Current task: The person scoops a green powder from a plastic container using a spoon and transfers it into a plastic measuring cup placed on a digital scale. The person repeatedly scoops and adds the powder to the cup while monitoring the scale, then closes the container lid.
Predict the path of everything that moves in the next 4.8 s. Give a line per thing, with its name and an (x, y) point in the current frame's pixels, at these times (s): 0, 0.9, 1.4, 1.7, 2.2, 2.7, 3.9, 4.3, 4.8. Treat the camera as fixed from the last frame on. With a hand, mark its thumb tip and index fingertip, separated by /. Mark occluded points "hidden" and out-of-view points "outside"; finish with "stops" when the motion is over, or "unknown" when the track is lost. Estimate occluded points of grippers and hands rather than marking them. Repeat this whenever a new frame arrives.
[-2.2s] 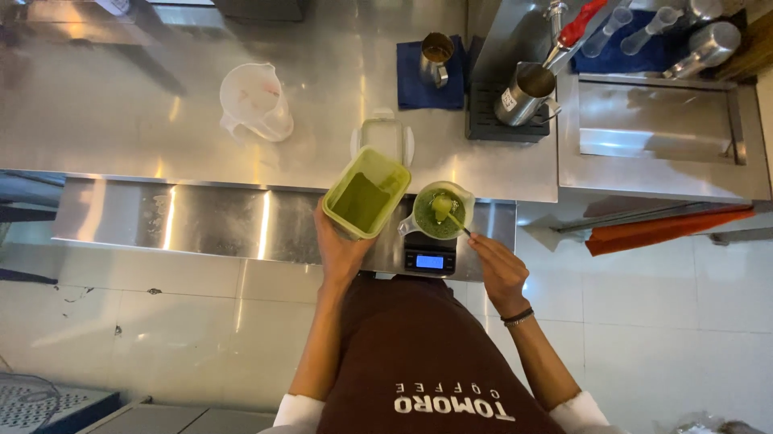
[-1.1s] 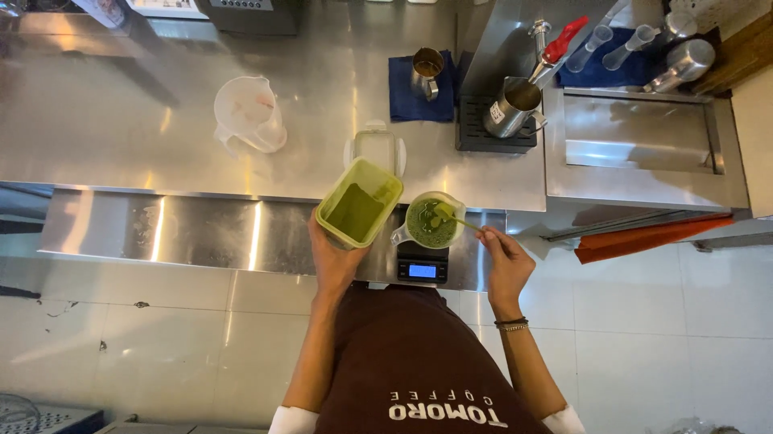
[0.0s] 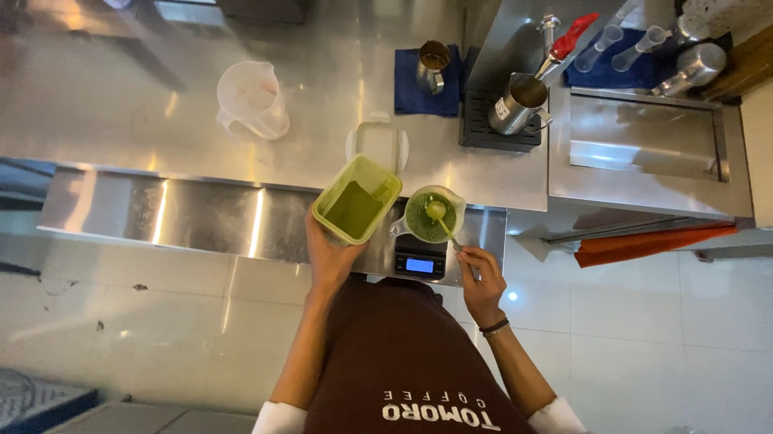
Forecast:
rectangular plastic container of green powder: (356, 201) (358, 241) (362, 236) (353, 220) (355, 198) (359, 190) (360, 186) (361, 193) (356, 198)
small long-handled measuring spoon: (446, 228) (486, 195) (366, 226) (352, 210) (351, 210) (350, 210) (461, 210) (454, 219) (452, 214)
left hand: (374, 237)/(318, 196) (386, 264)/(314, 244) (378, 270)/(325, 230) (361, 252)/(313, 214) (361, 232)/(314, 192) (364, 220)/(316, 181) (378, 219)/(323, 180) (383, 224)/(322, 190) (378, 227)/(316, 197)
right hand: (460, 254)/(461, 255) (524, 209)/(525, 214) (381, 246)/(374, 239) (375, 220)/(376, 232) (365, 217)/(364, 231) (351, 207)/(354, 216) (488, 224)/(483, 223) (479, 240)/(476, 232) (477, 235)/(473, 229)

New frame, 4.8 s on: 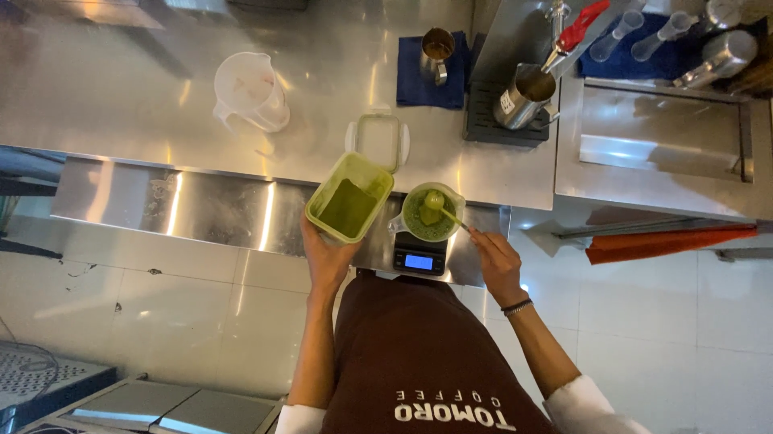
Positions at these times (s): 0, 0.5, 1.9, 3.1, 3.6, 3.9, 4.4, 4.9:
rectangular plastic container of green powder: (349, 199) (345, 197) (379, 166) (371, 175) (359, 175) (358, 182) stops
small long-handled measuring spoon: (449, 215) (456, 206) hidden (451, 183) (448, 219) (446, 221) (446, 223) (454, 212)
left hand: (370, 229)/(309, 196) (360, 230)/(306, 191) (382, 208)/(338, 165) (377, 209)/(334, 165) (371, 213)/(322, 166) (371, 219)/(321, 174) stops
right hand: (474, 237)/(470, 230) (493, 223)/(484, 219) (367, 192)/(379, 203) (491, 192)/(482, 192) (472, 246)/(465, 237) (471, 247)/(464, 239) (471, 247)/(463, 242) (489, 239)/(480, 232)

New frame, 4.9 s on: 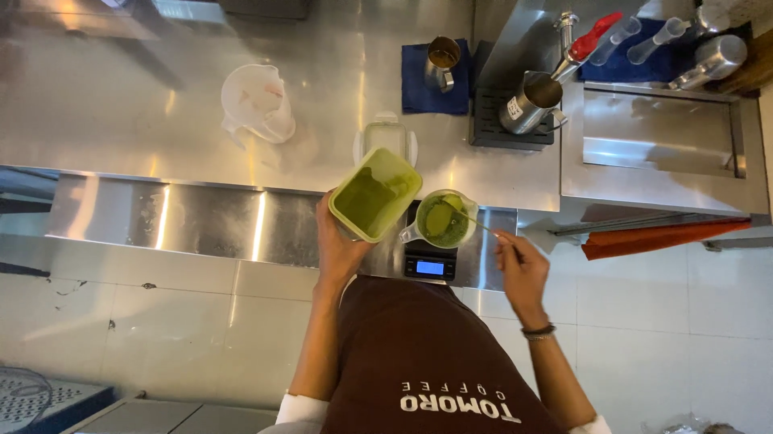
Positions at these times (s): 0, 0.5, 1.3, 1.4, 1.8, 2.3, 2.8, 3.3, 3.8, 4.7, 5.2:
rectangular plastic container of green powder: (374, 197) (393, 207) (389, 194) (390, 192) (391, 192) (397, 189) (394, 191) (381, 199) (370, 203) (373, 210) (371, 211)
small long-handled measuring spoon: (466, 217) (399, 194) hidden hidden hidden (386, 203) (421, 199) (472, 207) (456, 220) stops
left hand: (388, 234)/(337, 187) (399, 246)/(357, 199) (394, 231)/(348, 189) (395, 229)/(350, 188) (395, 230)/(351, 188) (400, 227)/(358, 180) (399, 228)/(358, 179) (397, 237)/(340, 192) (394, 237)/(328, 198) (396, 243)/(328, 205) (397, 247)/(328, 209)
right hand: (503, 243)/(493, 237) (405, 199)/(402, 202) (361, 201)/(378, 219) (360, 198)/(377, 220) (373, 206)/(388, 229) (411, 205)/(401, 212) (451, 207)/(442, 209) (513, 225)/(505, 223) (483, 239)/(477, 232) (487, 244)/(480, 240) (485, 248)/(478, 242)

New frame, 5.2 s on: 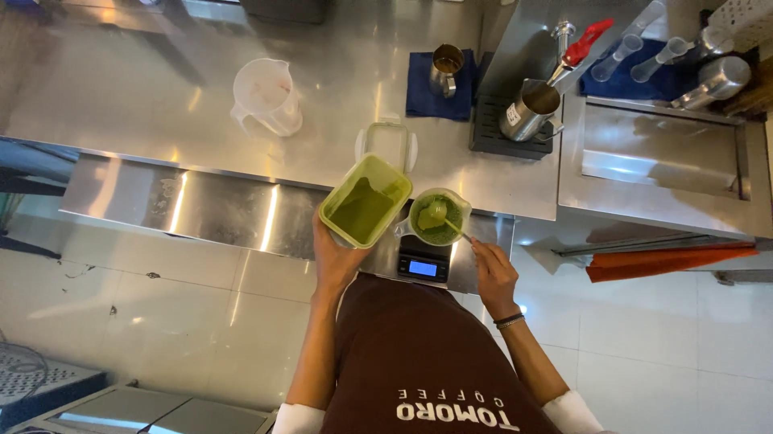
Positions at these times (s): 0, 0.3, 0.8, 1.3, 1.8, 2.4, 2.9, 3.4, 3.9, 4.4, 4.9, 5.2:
rectangular plastic container of green powder: (365, 201) (365, 202) (364, 208) (375, 211) (353, 195) (337, 231) (347, 231) (357, 236) (363, 178) (385, 171) (386, 169) (376, 176)
small long-handled measuring spoon: (453, 225) (456, 226) (466, 217) (396, 207) (363, 196) (354, 222) (337, 232) (347, 215) (358, 194) (396, 182) (414, 174) (466, 198)
left hand: (387, 238)/(324, 197) (386, 240)/(323, 197) (383, 242)/(324, 199) (381, 253)/(343, 196) (365, 220)/(308, 193) (350, 233)/(300, 218) (355, 253)/(312, 235) (359, 255)/(323, 238) (366, 203)/(319, 181) (391, 202)/(344, 174) (393, 203)/(348, 174) (383, 206)/(338, 180)
right hand: (478, 250)/(471, 244) (480, 249)/(475, 243) (491, 241)/(485, 234) (422, 215)/(418, 221) (384, 209)/(385, 210) (371, 223)/(368, 223) (345, 238)/(346, 240) (349, 244)/(363, 258) (367, 194)/(365, 212) (421, 188)/(414, 184) (445, 180)/(438, 178) (501, 217)/(491, 210)

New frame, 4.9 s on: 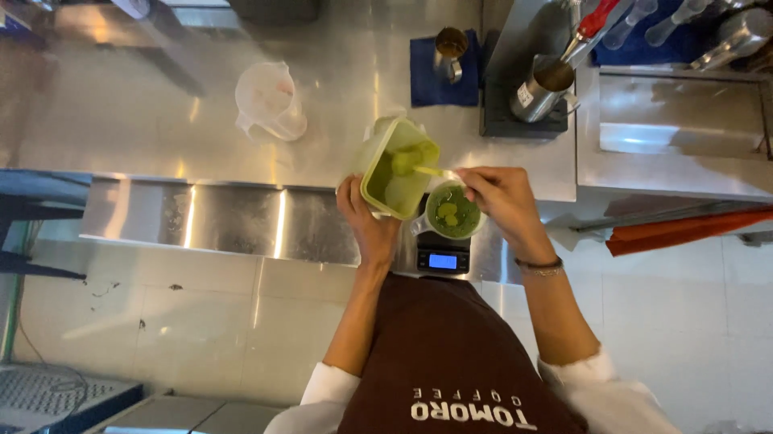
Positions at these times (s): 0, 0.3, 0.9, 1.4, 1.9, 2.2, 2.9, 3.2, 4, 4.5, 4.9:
rectangular plastic container of green powder: (399, 168) (389, 175) (378, 187) (382, 191) (393, 199) (385, 196) (388, 191) (388, 191) (377, 196) (377, 207) (376, 206)
small long-handled measuring spoon: (429, 171) (484, 190) (472, 213) (496, 203) (457, 203) (433, 203) (370, 204) (394, 195) (474, 210) (470, 215) (471, 208)
left hand: (408, 201)/(361, 176) (398, 205)/(351, 183) (397, 213)/(342, 197) (398, 214)/(342, 198) (399, 226)/(352, 202) (388, 224)/(347, 204) (390, 214)/(344, 192) (394, 216)/(345, 192) (398, 223)/(341, 200) (403, 234)/(341, 213) (402, 234)/(341, 216)
right hand: (462, 175)/(454, 173) (522, 207)/(512, 200) (499, 239)/(491, 229) (521, 227)/(513, 219) (403, 208)/(409, 222) (377, 220)/(384, 232) (382, 196)/(399, 220) (414, 199)/(412, 218) (497, 222)/(493, 221) (500, 232)/(491, 225) (500, 230)/(491, 222)

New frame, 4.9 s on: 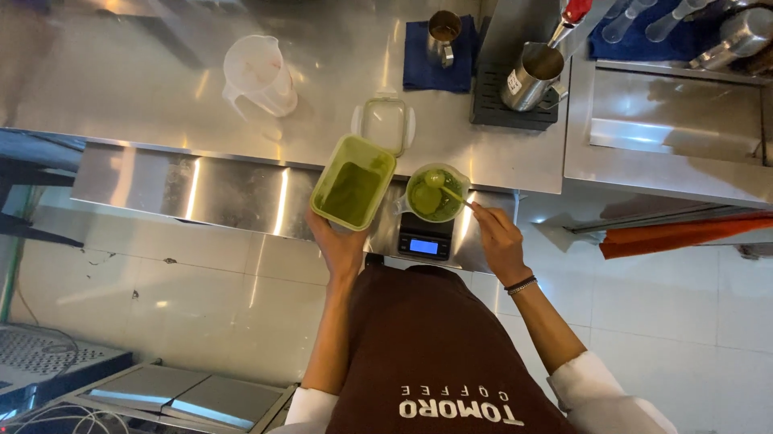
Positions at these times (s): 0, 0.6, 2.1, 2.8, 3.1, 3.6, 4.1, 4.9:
rectangular plastic container of green powder: (353, 183) (366, 189) (360, 161) (351, 157) (354, 160) (351, 177) (319, 204) (298, 187)
small long-handled measuring spoon: (452, 194) (377, 192) (451, 177) (456, 197) (459, 195) (421, 178) (319, 215) (299, 192)
clear snap-lock container lid: (383, 124) (383, 124) (383, 124) (383, 124) (383, 124) (383, 124) (383, 124) (333, 128)
left hand: (377, 214)/(318, 191) (376, 217)/(322, 184) (373, 191)/(320, 160) (373, 190)/(311, 160) (375, 191)/(313, 160) (368, 206)/(317, 173) (331, 233)/(295, 196) (302, 212)/(278, 162)
right hand: (479, 217)/(470, 209) (403, 200)/(402, 200) (483, 195)/(476, 188) (482, 225)/(475, 216) (483, 223)/(478, 213) (459, 193)/(451, 187) (319, 192)/(330, 200) (351, 142)/(352, 129)

